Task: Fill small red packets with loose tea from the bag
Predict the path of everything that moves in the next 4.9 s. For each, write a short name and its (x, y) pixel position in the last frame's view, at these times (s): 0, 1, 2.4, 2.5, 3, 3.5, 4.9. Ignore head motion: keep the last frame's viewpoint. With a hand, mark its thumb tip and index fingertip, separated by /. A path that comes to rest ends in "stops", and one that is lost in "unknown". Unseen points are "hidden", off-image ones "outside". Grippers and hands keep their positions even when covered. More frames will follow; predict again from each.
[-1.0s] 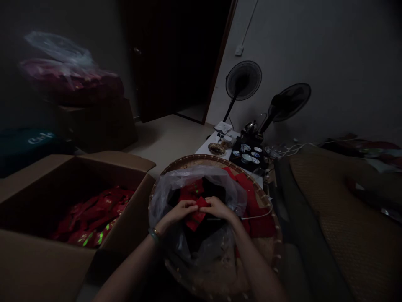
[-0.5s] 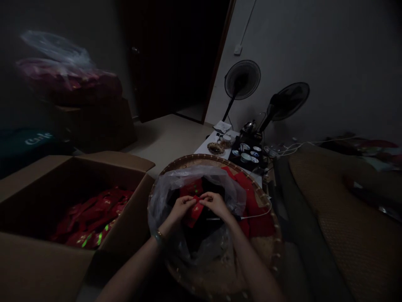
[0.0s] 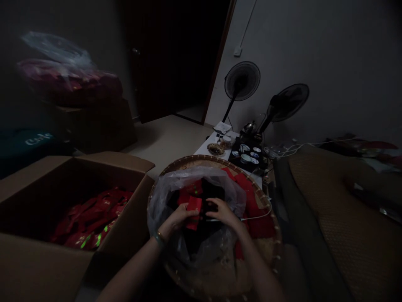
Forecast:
small red tea packet: (194, 213) (197, 211) (202, 217) (202, 217) (202, 218) (202, 218) (196, 220)
black corded heat sealer: (224, 218) (226, 205) (218, 202) (218, 202) (218, 203) (218, 203) (227, 218)
left hand: (200, 213)/(200, 209) (203, 219)/(202, 210) (199, 199)/(204, 198) (199, 199)/(204, 197) (199, 199)/(204, 198) (201, 202)/(204, 199) (195, 200)/(195, 197)
right hand: (207, 214)/(205, 202) (220, 211)/(216, 198) (209, 205)/(206, 200) (209, 205)/(206, 200) (209, 205)/(206, 200) (210, 206)/(206, 199) (204, 209)/(203, 212)

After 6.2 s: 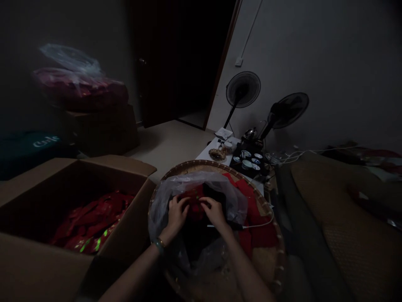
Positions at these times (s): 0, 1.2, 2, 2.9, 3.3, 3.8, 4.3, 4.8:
small red tea packet: hidden (202, 198) (197, 223) (199, 221) stops
left hand: (188, 206)/(190, 199) (189, 202)/(187, 196) (193, 211)/(196, 208) (194, 219)/(196, 213) (198, 228)/(203, 214) (192, 221)/(198, 206) (193, 219)/(196, 208) (188, 208)/(192, 208)
right hand: (203, 204)/(199, 201) (206, 205)/(210, 203) (199, 211)/(195, 209) (201, 218)/(197, 221) (196, 219)/(194, 223) (220, 210)/(209, 201) (219, 209)/(211, 203) (215, 199)/(214, 193)

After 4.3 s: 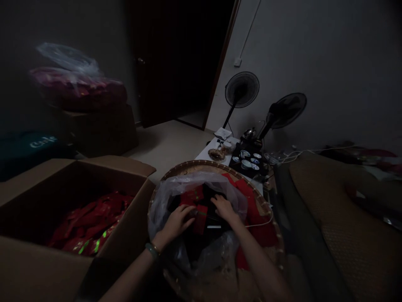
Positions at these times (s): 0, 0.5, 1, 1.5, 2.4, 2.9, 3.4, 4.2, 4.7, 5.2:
handful of dark loose tea: hidden (214, 200) (210, 201) (203, 208) (204, 211) (199, 211) (197, 214) hidden hidden hidden
left hand: (193, 219)/(196, 209) (188, 209)/(192, 208) (183, 209)/(189, 204) (188, 211)/(191, 207) (190, 211)/(192, 209) (188, 213)/(193, 209) (187, 213)/(192, 207) (187, 213)/(191, 206) (184, 211)/(191, 205) (187, 213)/(191, 200)
right hand: (219, 209)/(211, 203) (214, 199)/(214, 193) (217, 197)/(212, 195) (203, 211)/(203, 202) (209, 204)/(203, 204) (196, 219)/(195, 207) (197, 221)/(192, 214) (195, 215)/(191, 214) (197, 218)/(189, 208) (198, 222)/(190, 217)

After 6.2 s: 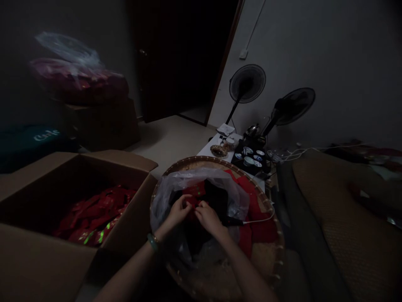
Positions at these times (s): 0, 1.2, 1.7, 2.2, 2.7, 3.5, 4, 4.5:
small red tea packet: (194, 212) (195, 215) (196, 212) (194, 210) (194, 221) (197, 216) (195, 214) (196, 212)
left hand: (192, 205)/(192, 196) (200, 217)/(199, 212) (197, 219)/(198, 205) (199, 218)/(200, 203) (198, 206)/(197, 213) (198, 224)/(201, 207) (198, 222)/(199, 210) (198, 220)/(197, 206)
right hand: (196, 212)/(194, 214) (198, 213)/(203, 218) (205, 200)/(208, 200) (199, 215)/(197, 210) (200, 205)/(204, 213) (204, 219)/(200, 219) (205, 210)/(200, 209) (213, 198)/(209, 192)

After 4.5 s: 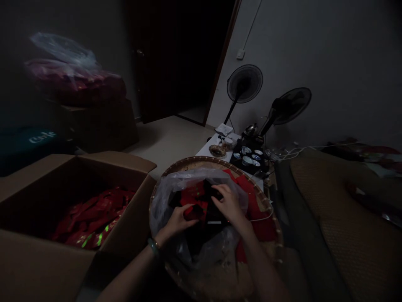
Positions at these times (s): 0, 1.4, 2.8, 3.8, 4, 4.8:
left hand: (198, 221)/(197, 207) (196, 218)/(199, 207) (194, 217)/(196, 216) (196, 222)/(195, 222) stops
right hand: (212, 198)/(208, 193) (202, 212)/(200, 212) (199, 218)/(196, 212) (201, 216)/(203, 219) (203, 222)/(202, 220) (209, 201)/(208, 196)

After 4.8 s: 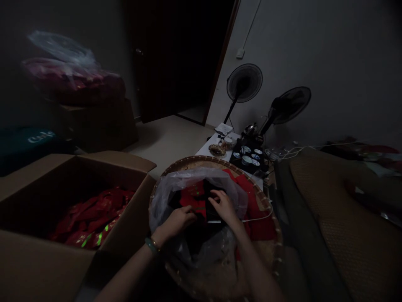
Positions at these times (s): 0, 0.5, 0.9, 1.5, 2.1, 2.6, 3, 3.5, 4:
small red tea packet: (199, 215) (197, 221) (194, 222) (194, 222) (197, 217) (197, 215) (196, 213) (203, 211) (204, 215)
black corded heat sealer: (222, 221) (222, 221) (222, 221) (222, 221) (222, 221) (226, 221) (224, 214) (223, 205) (220, 200)
left hand: (196, 220)/(197, 221) (197, 209)/(197, 203) (195, 207)/(191, 207) (196, 208)/(195, 207) (204, 222)/(205, 218) (202, 217)/(202, 213) (202, 216)/(201, 211) (210, 217)/(208, 211) (213, 216)/(211, 211)
right hand: (209, 200)/(207, 195) (199, 210)/(199, 209) (199, 207)/(200, 210) (196, 209)/(199, 210) (207, 207)/(205, 205) (222, 224)/(216, 208) (223, 218)/(219, 205) (217, 209)/(211, 199) (214, 204)/(209, 200)

